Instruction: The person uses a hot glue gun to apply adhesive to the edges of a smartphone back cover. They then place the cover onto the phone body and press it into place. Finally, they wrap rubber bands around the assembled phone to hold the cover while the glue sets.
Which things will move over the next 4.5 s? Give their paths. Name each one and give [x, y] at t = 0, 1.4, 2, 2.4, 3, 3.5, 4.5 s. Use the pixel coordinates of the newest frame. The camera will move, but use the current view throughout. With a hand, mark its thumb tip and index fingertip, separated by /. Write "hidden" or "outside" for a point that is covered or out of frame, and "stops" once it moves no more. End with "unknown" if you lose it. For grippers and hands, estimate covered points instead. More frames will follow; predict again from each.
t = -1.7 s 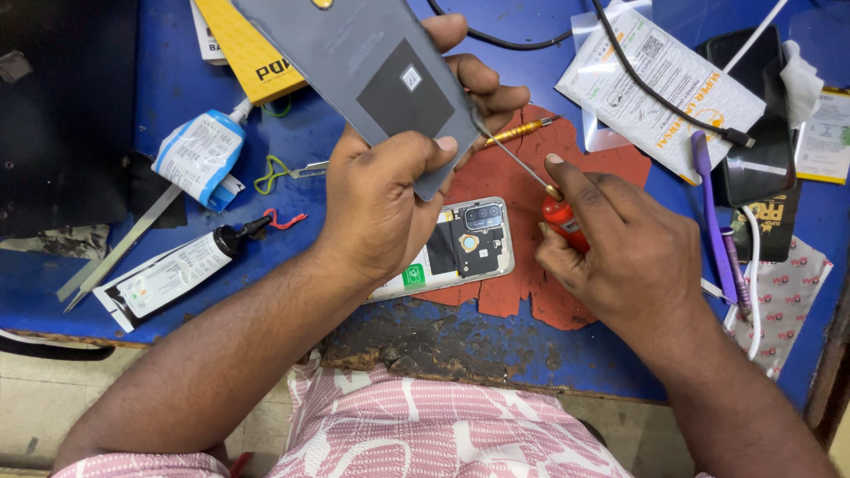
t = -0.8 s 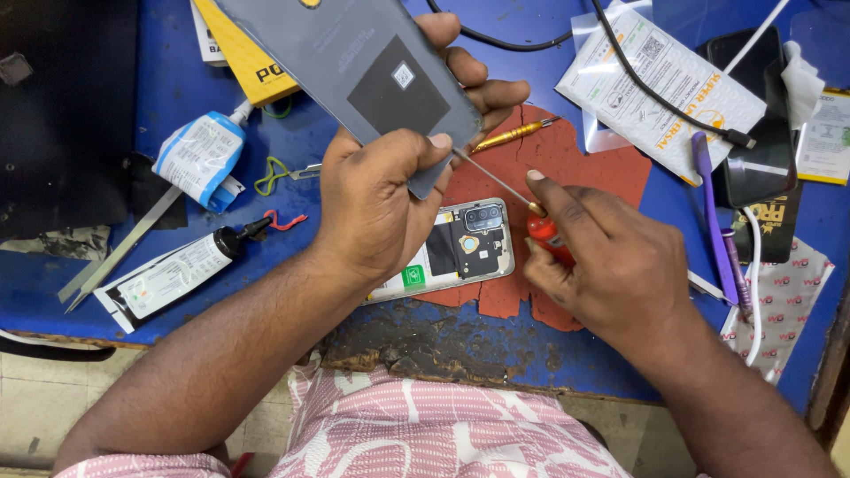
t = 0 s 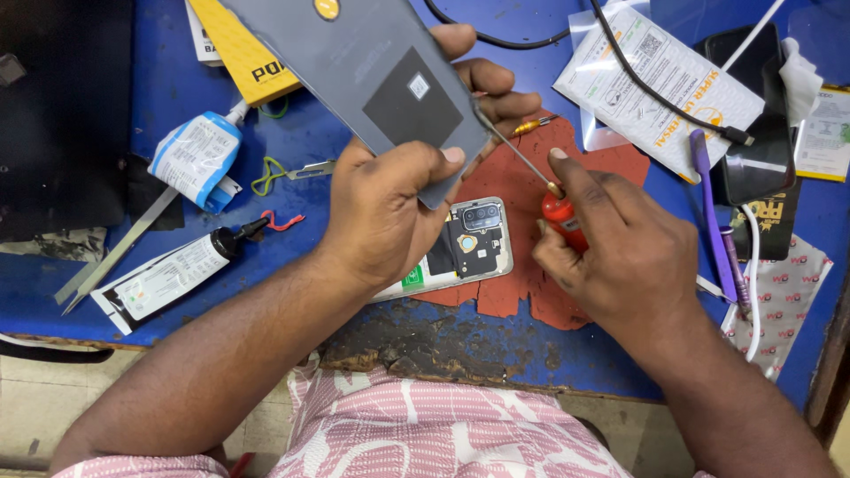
phone back cover (grey inside, light blue cartoon outside): [369, 60] [370, 71] [366, 65] [359, 60] [353, 56] [348, 56] [409, 94]
left hand: [444, 161]/[463, 46] [452, 176]/[460, 56] [446, 171]/[456, 46] [439, 168]/[451, 40] [433, 161]/[449, 36] [430, 157]/[446, 41] [474, 205]/[500, 79]

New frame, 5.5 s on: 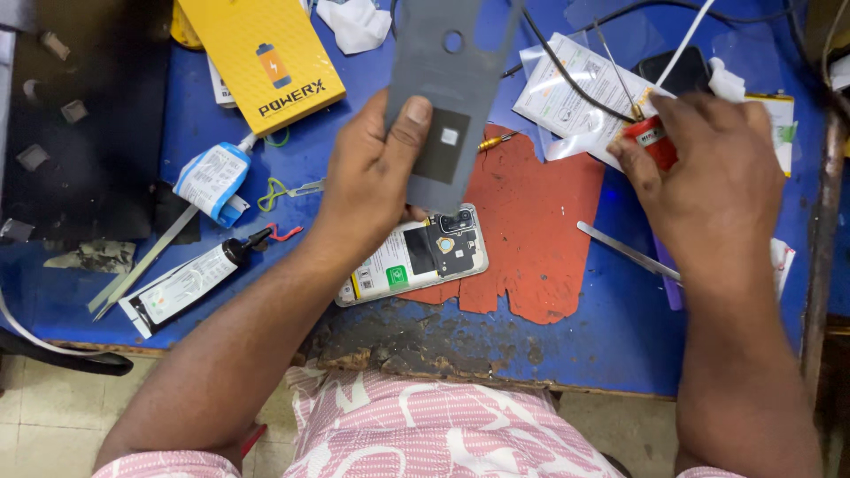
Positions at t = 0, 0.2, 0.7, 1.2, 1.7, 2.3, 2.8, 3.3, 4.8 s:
phone back cover (grey inside, light blue cartoon outside): [446, 86] [559, 157] [566, 163] [640, 145] [652, 104] [697, 84] [702, 84] [676, 122] [519, 169]
red electric glue tool with metal rod: [653, 143] [569, 196] stops
open smartphone body: [405, 256] [405, 256] [405, 256] [405, 256] [420, 256] [410, 191] [457, 245] [473, 248] [454, 252]
blue and white glue tube: [214, 181] [214, 181] [214, 181] [214, 181] [214, 181] [214, 181] [214, 181] [214, 181] [346, 303]
small white glue cap: [248, 141] [248, 141] [248, 141] [248, 141] [248, 141] [248, 141] [248, 141] [248, 141] [264, 337]
left hand: [426, 110]/[440, 116] [519, 169]/[505, 128] [636, 284]/[711, 223] [349, 108]/[330, 97] [415, 295]/[400, 201] [414, 213]/[407, 169] [352, 265]/[438, 205] [372, 246]/[441, 207] [313, 349]/[281, 316]
right hand: [612, 153]/[656, 93] [577, 181]/[563, 115] [623, 168]/[527, 155] [735, 188]/[596, 144] [739, 143]/[620, 128] [776, 142]/[652, 113] [776, 147]/[666, 106] [734, 160]/[658, 120] [514, 221]/[521, 142]

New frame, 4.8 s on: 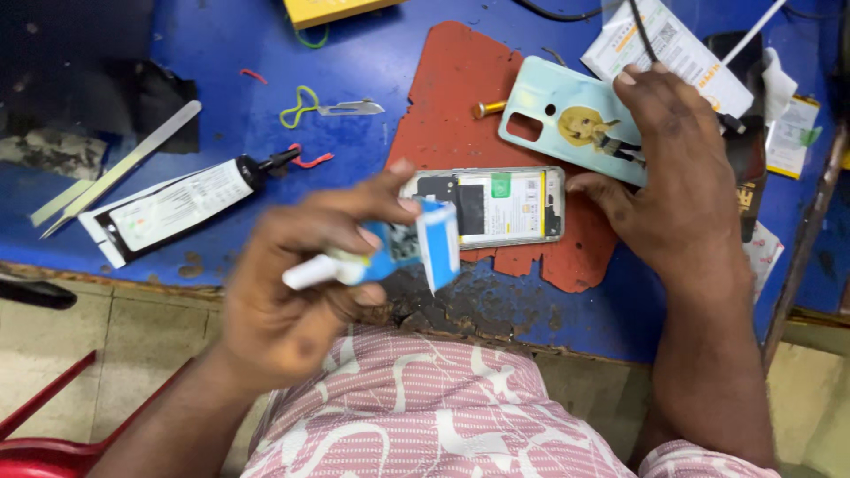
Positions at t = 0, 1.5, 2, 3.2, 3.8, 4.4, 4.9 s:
blue and white glue tube: [405, 246] [520, 288] [486, 259] [469, 199] [436, 205] [432, 176] [436, 160]
small white glue cap: [305, 275] [463, 297] [455, 284] hidden hidden hidden hidden
left hand: [387, 294]/[365, 252] [452, 307]/[441, 282] [458, 298]/[437, 271] [417, 309]/[412, 305] [416, 308]/[402, 302] [415, 304]/[399, 299] [414, 297]/[394, 295]
right hand: [575, 180]/[628, 91] [504, 283]/[492, 256] [471, 245]/[466, 222] [479, 206]/[463, 182] [428, 199]/[421, 189] [426, 159]/[414, 156] [435, 141]/[418, 136]

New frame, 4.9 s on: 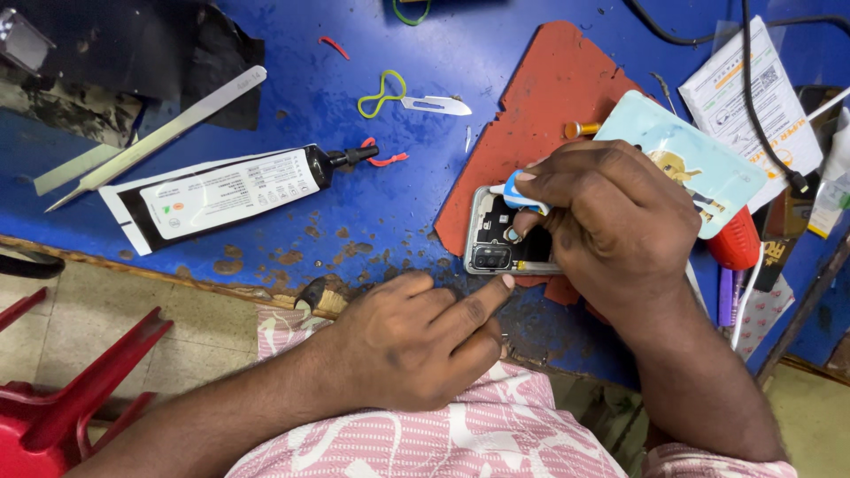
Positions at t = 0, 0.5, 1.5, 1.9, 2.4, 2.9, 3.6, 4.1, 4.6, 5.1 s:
blue and white glue tube: [525, 194] [547, 196] [591, 202] [609, 204] [630, 210] [646, 212] [672, 219] [672, 239] [666, 265] [660, 288]
right hand: [540, 182]/[536, 182] [554, 190]/[561, 187] [618, 202]/[606, 192] [624, 201]/[624, 196] [652, 210]/[647, 205] [681, 214]/[668, 210] [691, 217]/[689, 220] [681, 231]/[694, 239] [684, 256]/[686, 262] [683, 285]/[678, 282]

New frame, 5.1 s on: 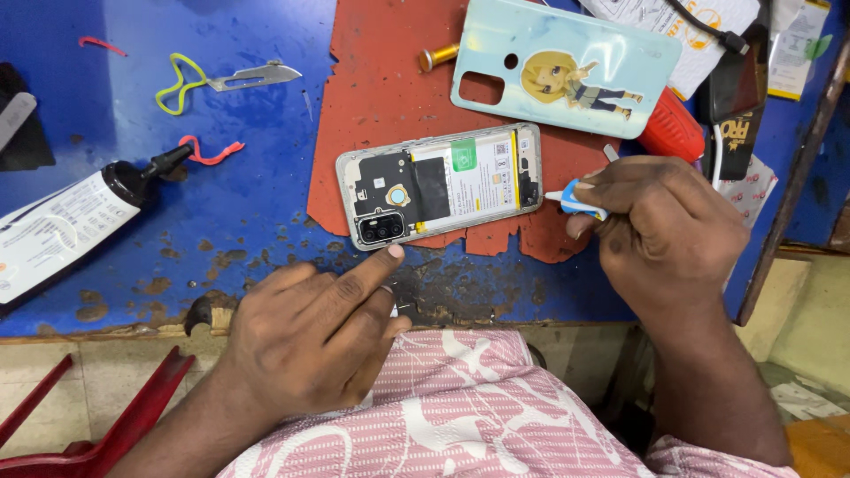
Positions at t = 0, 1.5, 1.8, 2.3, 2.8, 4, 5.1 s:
blue and white glue tube: [580, 200] [512, 228] [489, 230] [450, 235] [410, 242] [373, 188] [536, 163]
left hand: [399, 318]/[371, 309] [398, 316]/[387, 297] [391, 311]/[385, 297] [383, 314]/[381, 299] [373, 325]/[373, 309] [367, 320]/[354, 319] [356, 295]/[341, 278]
right hand: [609, 190]/[593, 189] [521, 219]/[522, 219] [494, 224]/[497, 223] [451, 235]/[455, 230] [406, 246]/[407, 234] [363, 194]/[365, 179] [529, 182]/[538, 143]

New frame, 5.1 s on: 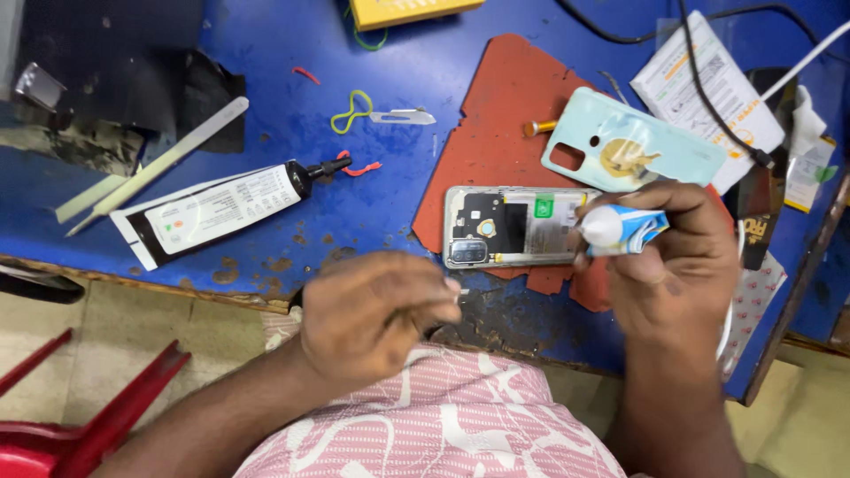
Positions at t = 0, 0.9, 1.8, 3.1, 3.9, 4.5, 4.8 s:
phone back cover (grey inside, light blue cartoon outside): [634, 147] [634, 147] [634, 147] [815, 151] [526, 230] [518, 236] [518, 236]
blue and white glue tube: [630, 230] [564, 264] [583, 274] [349, 61] stops
small white glue cap: [456, 289] [532, 285] [535, 283] [280, 74] stops
left hand: [461, 307]/[459, 290] [524, 290]/[518, 275] [532, 299]/[524, 282] [477, 293]/[485, 192] [456, 293]/[486, 167] [453, 271]/[469, 212] [453, 270]/[468, 211]
right hand: [617, 243]/[623, 214] [582, 294]/[571, 241] [562, 299]/[595, 256] outside/[776, 172] [548, 291]/[540, 245] [533, 296]/[518, 253] [534, 296]/[519, 252]

